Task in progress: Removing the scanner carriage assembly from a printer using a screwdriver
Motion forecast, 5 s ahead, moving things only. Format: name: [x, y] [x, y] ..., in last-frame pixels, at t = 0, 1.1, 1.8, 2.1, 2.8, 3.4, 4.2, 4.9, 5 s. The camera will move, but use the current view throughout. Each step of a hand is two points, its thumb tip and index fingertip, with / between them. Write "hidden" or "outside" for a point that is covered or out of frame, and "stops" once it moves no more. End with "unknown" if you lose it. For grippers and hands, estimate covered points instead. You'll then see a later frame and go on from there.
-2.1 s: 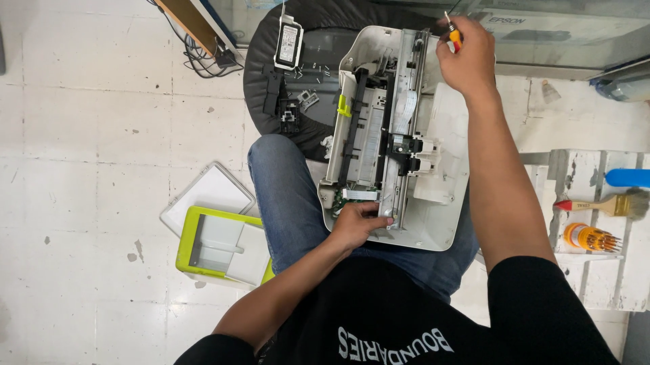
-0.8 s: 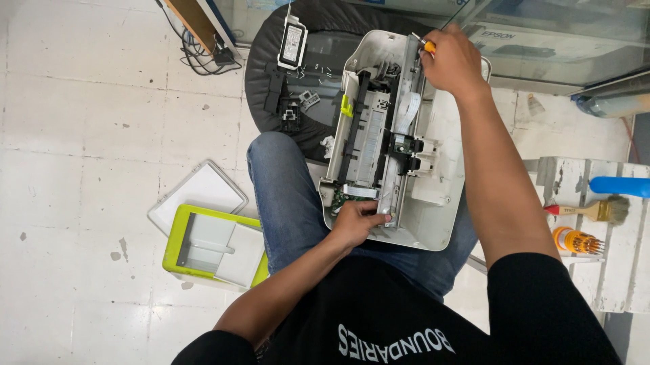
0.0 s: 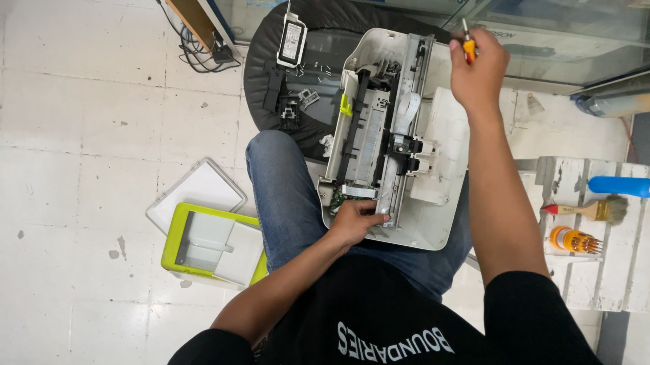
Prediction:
orange and red screwdriver: [468, 46] [452, 168] [449, 153] [450, 153] [455, 116] [452, 142] [446, 181] [456, 103] [458, 96]
black and white carriage: [412, 154] [416, 159] [412, 149] [413, 147] [418, 109] [416, 134] [408, 173] [419, 97] [421, 90]
right hand: [455, 44]/[453, 37] [418, 181]/[440, 141] [417, 169]/[438, 129] [416, 170]/[439, 129] [422, 130]/[447, 92] [419, 156]/[444, 118] [413, 197]/[435, 156] [423, 114]/[449, 78] [424, 107]/[449, 71]

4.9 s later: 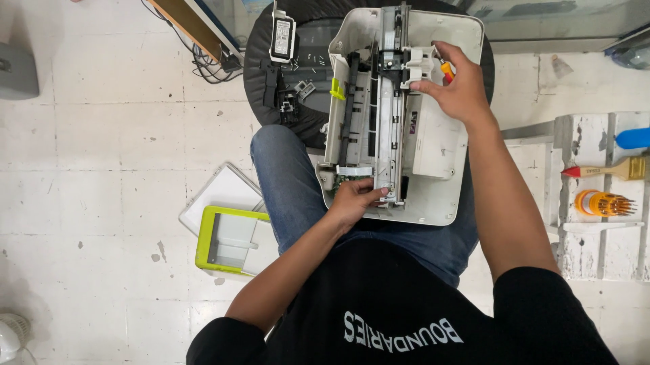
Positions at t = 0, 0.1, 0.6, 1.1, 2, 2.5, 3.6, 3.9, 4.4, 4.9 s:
orange and red screwdriver: [446, 68] [447, 60] [444, 99] [442, 149] [446, 72] [449, 65] [444, 149] [445, 135] [451, 157] [428, 195]
black and white carriage: [407, 67] [408, 60] [405, 97] [403, 143] [407, 72] [407, 65] [405, 143] [404, 131] stops
right hand: [412, 84]/[435, 43] [412, 77]/[435, 36] [411, 116]/[431, 76] [410, 167]/[430, 125] [411, 89]/[435, 48] [415, 84]/[438, 42] [412, 166]/[434, 126] [411, 154]/[432, 111] [421, 155]/[444, 134] [412, 187]/[411, 180]

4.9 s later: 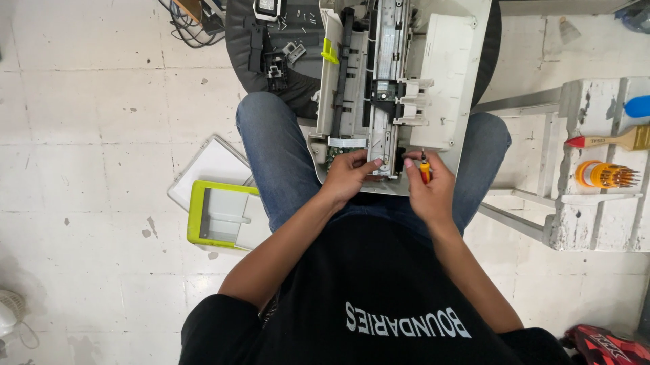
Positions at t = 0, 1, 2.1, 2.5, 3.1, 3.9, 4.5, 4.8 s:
right hand: [408, 160]/[407, 152] [405, 176]/[409, 153] [403, 175]/[407, 151] [400, 173]/[409, 151] [398, 171]/[407, 136] [397, 171]/[410, 151] [405, 168]/[409, 146] [384, 183]/[404, 145]

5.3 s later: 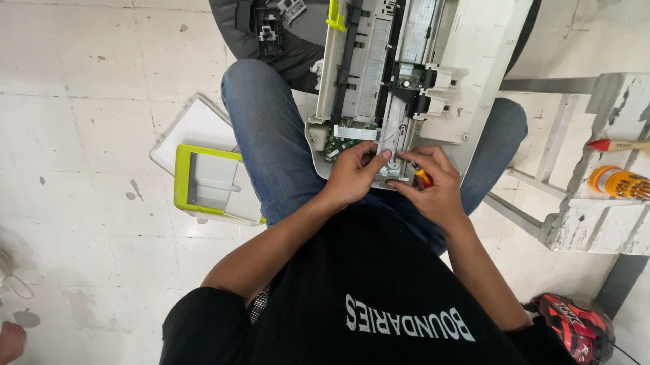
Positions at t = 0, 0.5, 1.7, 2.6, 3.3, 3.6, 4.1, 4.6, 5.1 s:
orange and red screwdriver: [420, 173] [417, 173] [424, 169] [423, 171] [421, 176] [421, 175] [422, 176] [443, 174] [475, 149]
long metal carriage rail: [411, 63] [410, 63] [410, 63] [412, 61] [411, 63] [412, 63] [411, 62] [387, 59] [307, 61]
left hand: [391, 148]/[389, 154] [388, 149]/[388, 155] [392, 140]/[386, 160] [394, 158]/[393, 153] [395, 162]/[395, 152] [395, 162]/[395, 152] [393, 161]/[395, 151] [372, 164]/[370, 156] [336, 168]/[334, 159]
right hand: [388, 181]/[400, 151] [392, 177]/[398, 157] [391, 177]/[420, 139] [398, 178]/[415, 151] [396, 175]/[405, 156] [395, 175]/[404, 156] [395, 175]/[404, 155] [411, 180]/[434, 154] [478, 149]/[482, 139]

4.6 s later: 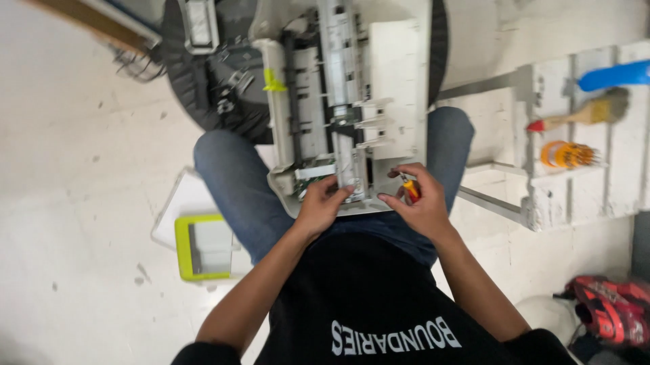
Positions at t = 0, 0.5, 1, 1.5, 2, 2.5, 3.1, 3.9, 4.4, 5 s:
orange and red screwdriver: [408, 187] [435, 159] [473, 142] [435, 153] [432, 153] [433, 154] [431, 191] [392, 194] [383, 193] [375, 191]
long metal carriage rail: [341, 96] [270, 110] [370, 78] [358, 83] [360, 82] [359, 83] [362, 89] [361, 93] stops
left hand: [348, 189]/[346, 182] [314, 198]/[312, 190] [366, 175]/[364, 168] [354, 181]/[353, 175] [356, 182]/[355, 176] [356, 180]/[355, 174] [360, 180]/[361, 173] [361, 181]/[362, 172] [359, 180]/[359, 172] [358, 179]/[356, 170]
right hand: [381, 197]/[396, 170] [438, 159]/[440, 149] [471, 150]/[484, 136] [431, 153]/[438, 144] [429, 152]/[434, 144] [429, 153]/[437, 144] [419, 187]/[428, 177] [381, 193]/[385, 182] [375, 191]/[379, 182] [370, 187]/[372, 180]

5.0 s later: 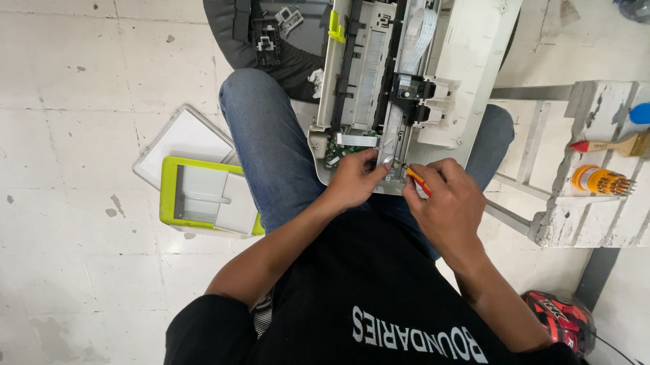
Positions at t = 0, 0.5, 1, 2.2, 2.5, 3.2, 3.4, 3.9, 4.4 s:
right hand: [410, 174]/[415, 167] [409, 176]/[415, 169] [408, 176]/[413, 168] [409, 174]/[410, 168] [409, 173]/[416, 162] [412, 176]/[425, 156] [419, 179]/[418, 164] [427, 176]/[432, 164] [427, 177]/[437, 167]

